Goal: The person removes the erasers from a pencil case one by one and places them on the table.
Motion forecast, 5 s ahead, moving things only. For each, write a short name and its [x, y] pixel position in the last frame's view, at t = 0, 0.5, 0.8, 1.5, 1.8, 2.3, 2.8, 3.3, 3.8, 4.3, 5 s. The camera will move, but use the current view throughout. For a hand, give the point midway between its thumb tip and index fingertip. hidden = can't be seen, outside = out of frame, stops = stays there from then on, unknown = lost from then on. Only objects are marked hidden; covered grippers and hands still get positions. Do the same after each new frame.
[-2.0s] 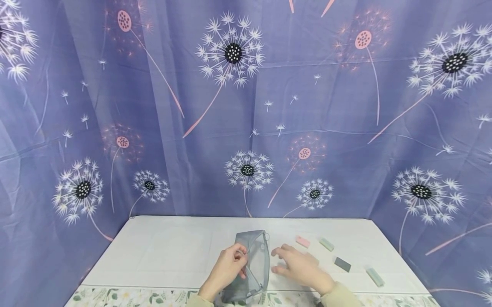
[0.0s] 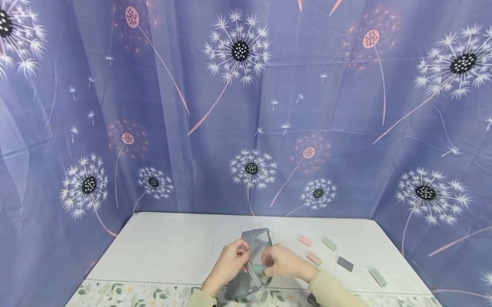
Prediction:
teal eraser: [260, 269] [275, 250] [291, 240] [314, 224] [308, 224] [306, 227] stops
right hand: [267, 270] [286, 253] [299, 243] [321, 228] [316, 226] [313, 230] [313, 231] [313, 230] [312, 213] [307, 216] [271, 249]

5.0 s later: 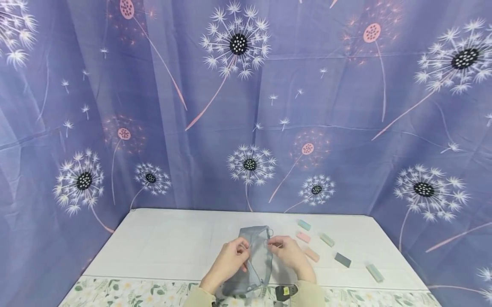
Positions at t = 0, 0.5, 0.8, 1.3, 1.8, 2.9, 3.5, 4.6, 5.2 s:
gray mesh pencil case: [254, 260] [253, 263] [251, 266] [249, 266] [243, 265] [247, 262] [250, 259] [249, 261] hidden
cream white eraser: hidden hidden hidden hidden hidden [250, 252] [277, 233] [282, 231] hidden
left hand: [253, 251] [253, 251] [253, 251] [250, 248] [239, 247] [243, 247] [247, 249] [248, 251] unknown
right hand: [269, 246] [259, 251] [253, 258] [249, 263] [248, 262] [258, 253] [286, 236] [289, 233] unknown

